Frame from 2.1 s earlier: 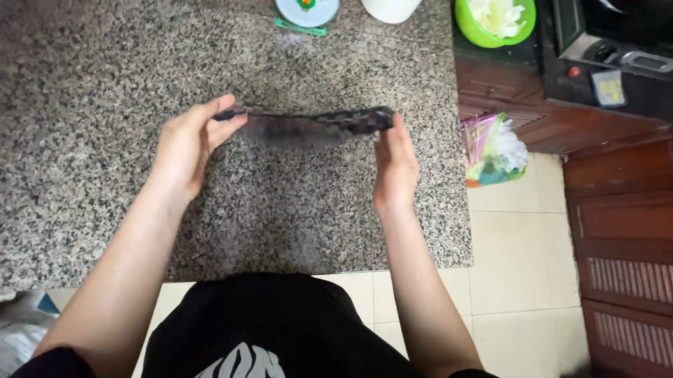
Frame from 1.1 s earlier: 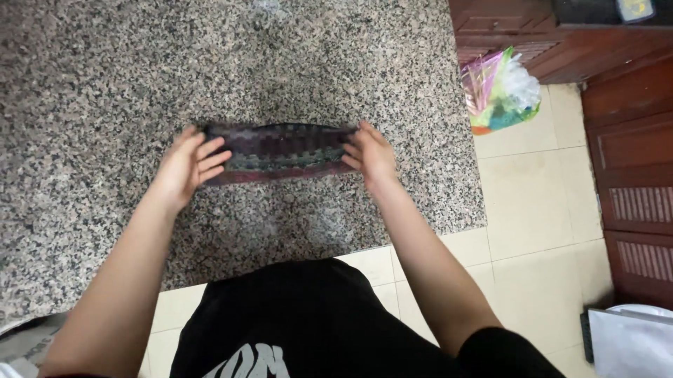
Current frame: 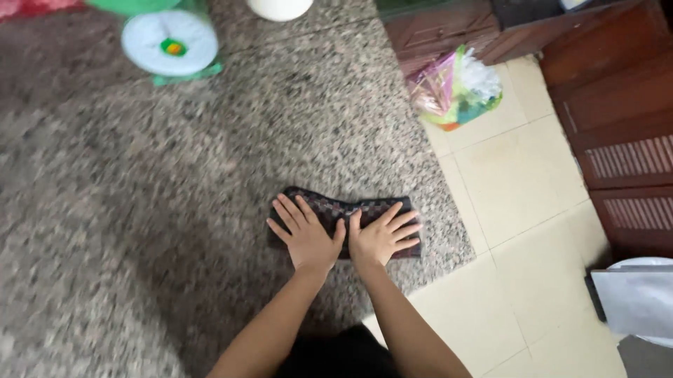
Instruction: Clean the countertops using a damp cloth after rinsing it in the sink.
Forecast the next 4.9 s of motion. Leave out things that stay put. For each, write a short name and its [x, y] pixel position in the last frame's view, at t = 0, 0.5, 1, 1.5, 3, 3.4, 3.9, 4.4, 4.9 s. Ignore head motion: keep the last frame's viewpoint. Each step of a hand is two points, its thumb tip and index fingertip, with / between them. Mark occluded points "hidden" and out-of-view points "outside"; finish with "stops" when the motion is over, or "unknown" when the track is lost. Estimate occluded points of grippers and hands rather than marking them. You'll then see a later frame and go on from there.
dark patterned cloth: [347, 224] [353, 92] [335, 38] [367, 154] [234, 184] [209, 102] [204, 87] [225, 177] [177, 341]
left hand: [338, 221]/[295, 196] [349, 97]/[326, 65] [332, 46]/[321, 12] [365, 158]/[326, 132] [229, 184]/[160, 170] [207, 101]/[142, 83] [192, 85]/[156, 62] [225, 193]/[209, 160] [176, 367]/[132, 341]
right hand: [358, 214]/[403, 207] [355, 84]/[382, 57] [341, 30]/[347, 0] [371, 144]/[404, 119] [238, 164]/[278, 132] [212, 85]/[248, 53] [204, 71]/[232, 38] [228, 180]/[218, 146] [180, 346]/[202, 294]

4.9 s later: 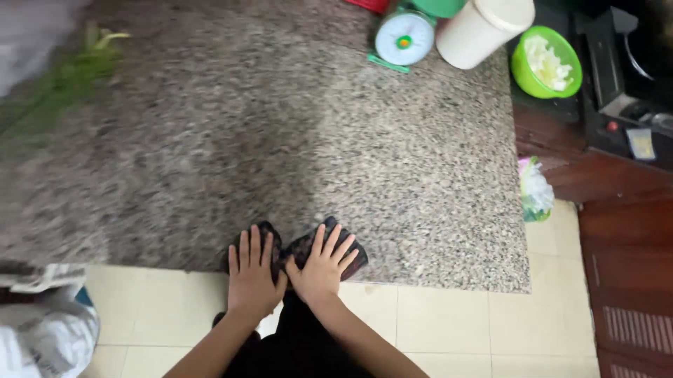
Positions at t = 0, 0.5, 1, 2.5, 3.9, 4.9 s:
dark patterned cloth: [292, 252] [274, 198] [287, 88] [216, 251] [219, 45] [111, 121]
bunch of green onions: [58, 86] [58, 86] [58, 86] [58, 86] [90, 112] outside
left hand: [283, 271]/[266, 234] [272, 205]/[245, 169] [283, 98]/[277, 70] [207, 260]/[179, 223] [152, 108]/[109, 81] [7, 149]/[21, 138]
right hand: [289, 259]/[324, 226] [280, 195]/[320, 175] [289, 93]/[309, 70] [226, 244]/[270, 226] [228, 47]/[242, 24] [114, 156]/[84, 126]

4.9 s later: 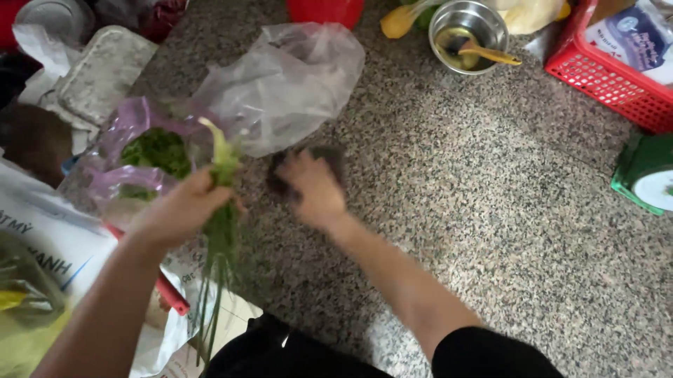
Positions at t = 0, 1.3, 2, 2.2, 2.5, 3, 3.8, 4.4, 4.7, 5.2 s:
dark patterned cloth: [305, 173] [259, 269] stops
bunch of green onions: [221, 215] [28, 278] [32, 281] [48, 295] outside outside outside outside outside outside
purple plastic bag of greens: [147, 163] [147, 163] [163, 136] [181, 229] outside outside outside outside outside outside
left hand: [230, 193]/[240, 179] [86, 220]/[111, 204] [70, 226]/[92, 207] [100, 251]/[130, 234] [288, 357]/[317, 348] outside outside outside outside outside
right hand: [292, 202]/[280, 170] [248, 220]/[295, 165] [162, 112]/[173, 98] [226, 205]/[224, 178] outside outside outside outside outside outside

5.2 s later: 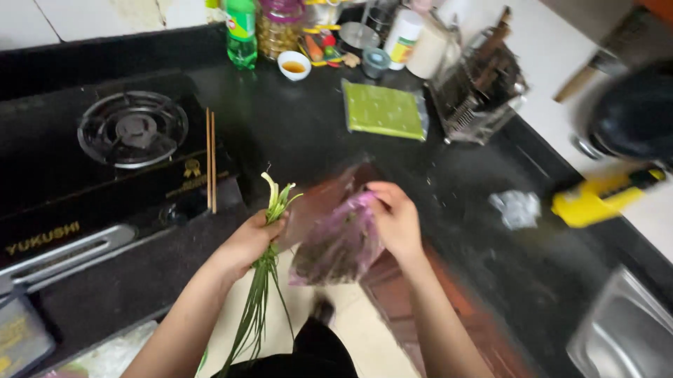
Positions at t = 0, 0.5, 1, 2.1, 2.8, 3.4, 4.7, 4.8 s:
bunch of green onions: [263, 262] [240, 191] [304, 153] [304, 148] hidden hidden hidden hidden
purple plastic bag of greens: [339, 244] [241, 111] [288, 77] stops
left hand: [285, 221]/[290, 219] [251, 136]/[251, 135] [312, 144]/[306, 144] [294, 160]/[287, 150] outside outside unknown
right hand: [371, 199]/[370, 188] [276, 72]/[275, 66] [357, 130]/[354, 132] [300, 139]/[295, 140] [340, 312]/[332, 315] outside outside unknown

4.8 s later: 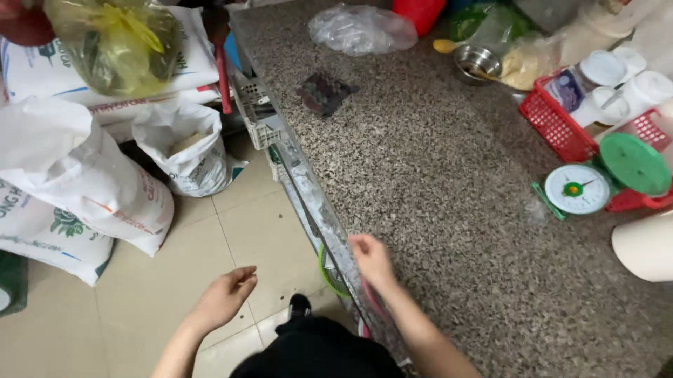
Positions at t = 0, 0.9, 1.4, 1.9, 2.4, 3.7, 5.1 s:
dark patterned cloth: [325, 93] [340, 121] outside hidden outside outside hidden
left hand: [250, 281]/[250, 271] [335, 146]/[340, 133] outside outside outside outside outside
right hand: [353, 243]/[349, 238] outside outside outside outside outside outside

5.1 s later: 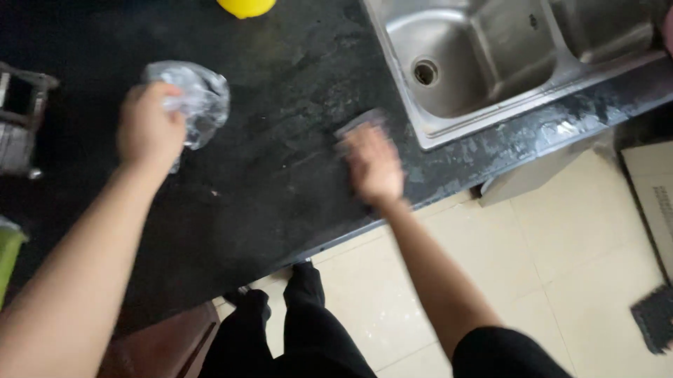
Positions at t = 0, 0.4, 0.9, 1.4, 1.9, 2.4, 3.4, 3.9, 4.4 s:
dark patterned cloth: [363, 136] [413, 102] [219, 175] [477, 139] [228, 203] [388, 116] [554, 186] [570, 144] [541, 131]
small crumpled clear plastic bag: [191, 103] [94, 208] [25, 293] [25, 293] [25, 293] hidden hidden hidden hidden
metal utensil rack: [21, 120] [21, 120] outside outside outside outside hidden hidden hidden
left hand: [175, 113]/[174, 96] [123, 222]/[83, 201] [50, 186]/[32, 176] [100, 116]/[87, 113] [131, 112]/[100, 88] [186, 359]/[177, 322] [370, 325]/[349, 296] unknown
right hand: [355, 155]/[350, 134] [419, 87]/[421, 72] [232, 198]/[211, 176] [494, 127]/[495, 117] [205, 241]/[187, 213] [365, 121]/[375, 94] [555, 201]/[552, 180] [557, 133]/[573, 128] [535, 133]/[538, 117]

